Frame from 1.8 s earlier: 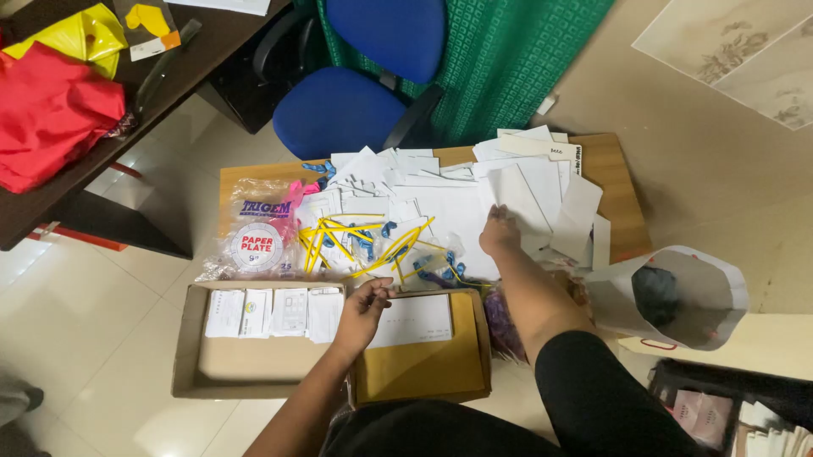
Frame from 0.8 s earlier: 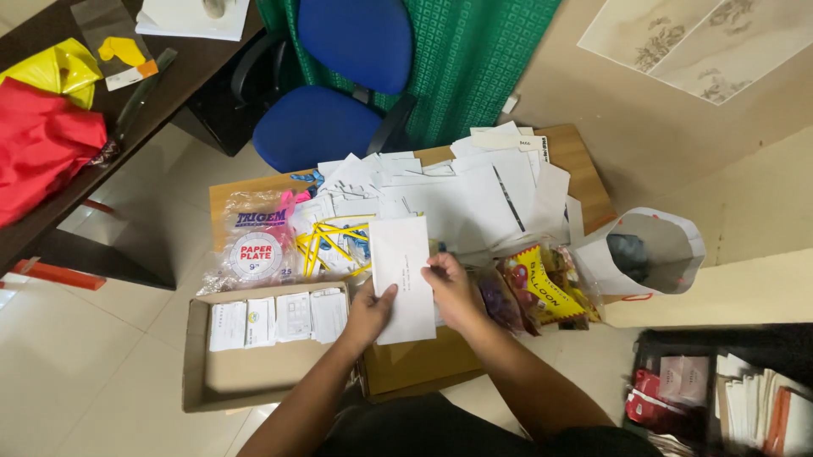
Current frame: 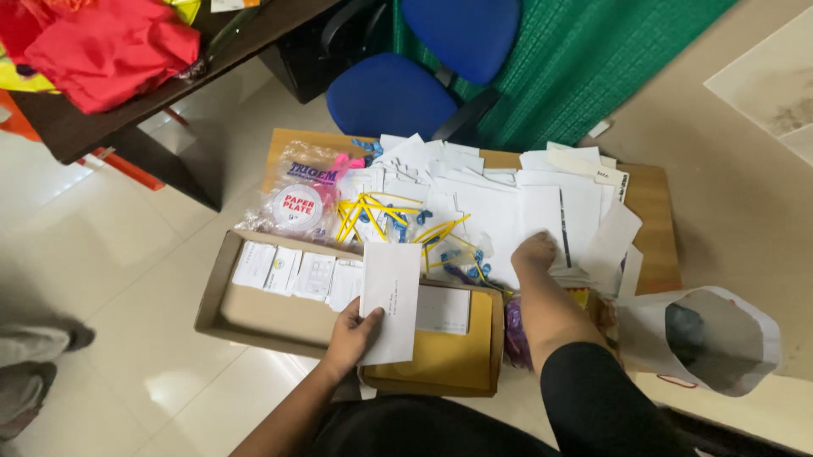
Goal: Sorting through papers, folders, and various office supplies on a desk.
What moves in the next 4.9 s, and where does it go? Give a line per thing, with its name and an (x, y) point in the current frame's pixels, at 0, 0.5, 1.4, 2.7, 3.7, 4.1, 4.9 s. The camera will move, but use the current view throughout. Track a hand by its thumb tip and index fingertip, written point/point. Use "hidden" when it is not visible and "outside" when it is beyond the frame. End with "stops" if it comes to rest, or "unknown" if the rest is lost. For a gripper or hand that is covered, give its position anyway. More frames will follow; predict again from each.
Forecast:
white envelope with handwriting: (541, 223) (536, 223) (455, 296) (439, 277) (444, 280) (432, 278) hidden
plain white envelope: hidden hidden (544, 244) (544, 244) (545, 231) (543, 210) (424, 271)
left hand: (380, 310)/(381, 300) (384, 313)/(385, 301) (372, 298)/(378, 293) (419, 268)/(425, 257) (419, 279)/(423, 269) (411, 271)/(419, 262) (414, 266)/(415, 251)
right hand: (529, 247)/(547, 235) (526, 240)/(534, 236) (470, 310)/(459, 299) (471, 255)/(470, 248) (536, 256)/(549, 237) (543, 238)/(551, 221) (455, 275)/(467, 268)

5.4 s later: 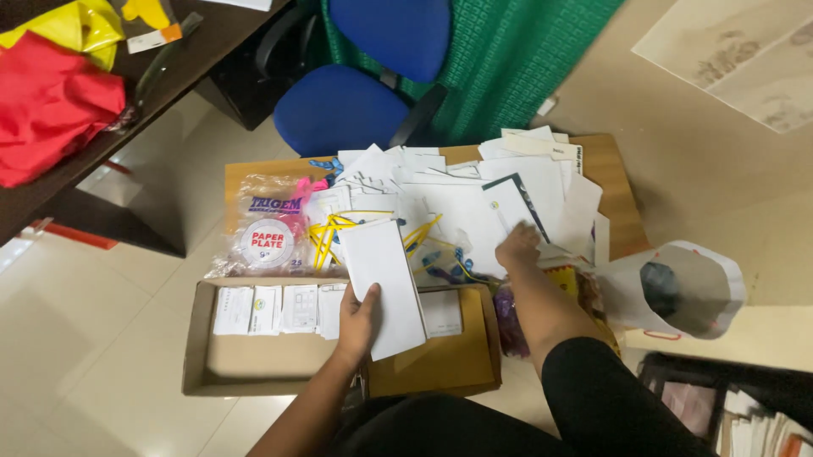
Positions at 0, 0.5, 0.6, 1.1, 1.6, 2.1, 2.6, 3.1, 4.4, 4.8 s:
dark blue and green brochure: (514, 212) (514, 212) (516, 215) (508, 193) (368, 285) (326, 321) (348, 321) (397, 318) (458, 306) (463, 308)
left hand: (374, 286)/(374, 274) (376, 291)/(376, 281) (378, 292)/(376, 280) (372, 294)/(373, 280) (355, 290)/(361, 278) (340, 308)/(344, 288) (337, 323)/(357, 316) (353, 300)/(386, 297) (452, 318)/(434, 294) (455, 323)/(439, 293)
right hand: (505, 243)/(525, 219) (514, 235)/(523, 215) (517, 233)/(525, 214) (513, 228)/(515, 206) (405, 302)/(403, 278) (362, 312)/(370, 282) (368, 316)/(386, 287) (408, 320)/(414, 296) (513, 317)/(483, 316) (528, 316)/(486, 305)

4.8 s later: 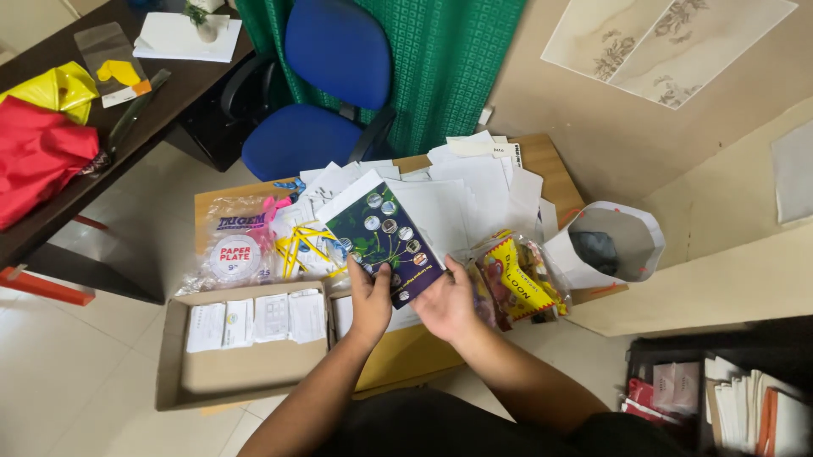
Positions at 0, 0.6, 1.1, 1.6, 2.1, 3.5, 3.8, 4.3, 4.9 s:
dark blue and green brochure: (385, 245) (399, 276) (375, 307) (373, 313) (370, 306) stops
thin bunch of white paper sheets: (434, 213) (434, 213) (434, 213) (434, 213) (434, 213) (411, 205) (436, 189) (387, 275) (351, 278)
left hand: (385, 265)/(369, 242) (370, 302)/(370, 290) (332, 311)/(346, 313) (350, 344)/(352, 340) (345, 333)/(360, 337) (351, 290)/(356, 282) (348, 291)/(354, 282) (330, 253)/(337, 235) (291, 264)/(313, 268)
right hand: (450, 257)/(415, 253) (407, 269)/(413, 255) (408, 316)/(407, 312) (401, 325)/(402, 323) (397, 322)/(393, 327) (442, 216)/(449, 222) (471, 202)/(477, 211) (434, 237)/(433, 229) (399, 262)/(400, 244)

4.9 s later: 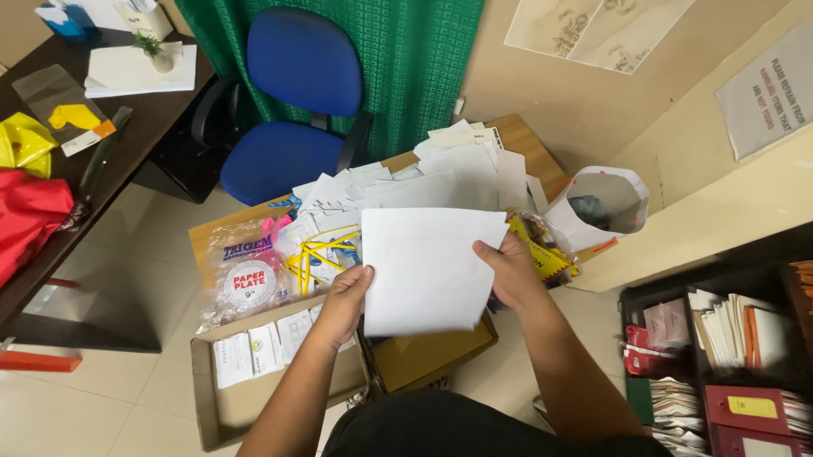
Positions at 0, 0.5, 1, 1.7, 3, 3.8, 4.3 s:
thin bunch of white paper sheets: (429, 270) (381, 274) (376, 293) (394, 275) (372, 248) (385, 250) (385, 264)
white paper sheet: hidden hidden hidden hidden (427, 202) (412, 209) (456, 172)
left hand: (368, 268)/(388, 269) (313, 273)/(330, 265) (309, 281)/(329, 274) (352, 272)/(356, 256) (371, 272)/(367, 260) (372, 284)/(367, 269) (362, 290)/(358, 266)
right hand: (476, 245)/(471, 228) (449, 250)/(452, 237) (430, 267)/(431, 253) (427, 263)/(425, 235) (445, 231)/(474, 216) (452, 218)/(458, 216) (491, 176)/(492, 172)

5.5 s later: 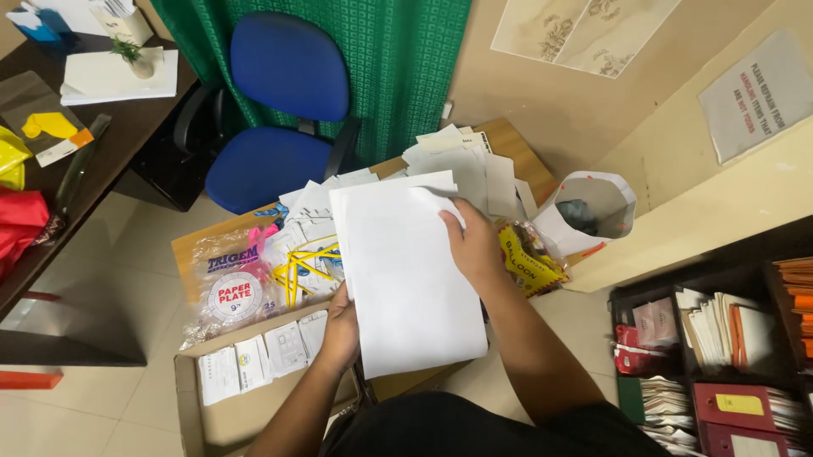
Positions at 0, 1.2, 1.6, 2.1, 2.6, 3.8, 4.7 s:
white paper sheet: (412, 277) (384, 276) (376, 263) (375, 260) (375, 261) (345, 243) hidden
white paper sheet: hidden hidden (419, 206) (419, 206) (417, 208) (428, 269) (403, 286)
left hand: (366, 297)/(372, 272) (359, 308)/(350, 280) (356, 296)/(344, 271) (356, 294)/(346, 271) (357, 293)/(346, 270) (356, 291)/(355, 260) (353, 311)/(358, 288)
right hand: (442, 213)/(448, 200) (415, 246)/(414, 237) (433, 233)/(443, 224) (427, 234)/(454, 217) (451, 210)/(448, 218) (476, 177)/(472, 170) (428, 207)/(440, 181)

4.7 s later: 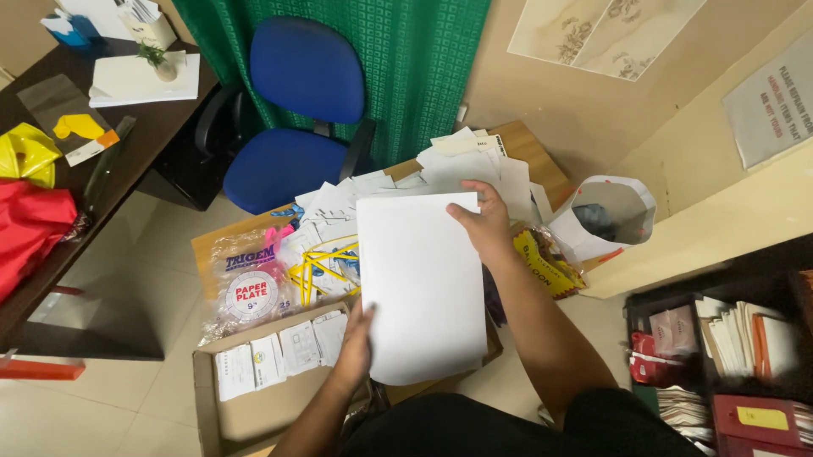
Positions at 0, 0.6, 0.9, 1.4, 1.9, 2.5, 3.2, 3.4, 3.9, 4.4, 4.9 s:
white paper sheet: (422, 287) (397, 267) (401, 293) (408, 294) (408, 289) (392, 275) (387, 268) (384, 270) (388, 270) (387, 266) hidden
white paper sheet: hidden (431, 211) (431, 211) (431, 211) (431, 211) (431, 211) (435, 209) (436, 207) (510, 163) (528, 197) (444, 272)
left hand: (372, 310)/(377, 287) (363, 303)/(361, 292) (378, 326)/(374, 318) (378, 324)/(378, 318) (383, 318)/(379, 301) (375, 314)/(365, 292) (372, 304)/(362, 285) (368, 307)/(358, 287) (367, 309)/(358, 287) (365, 307)/(356, 282) (383, 316)/(379, 282)
right hand: (448, 209)/(461, 184) (429, 276)/(428, 259) (429, 300)/(429, 289) (434, 298)/(434, 289) (443, 294)/(439, 282) (455, 246)/(469, 236) (451, 237)/(457, 242) (454, 234)/(459, 237) (535, 192)/(541, 181) (550, 208)/(555, 184) (461, 239)/(466, 220)

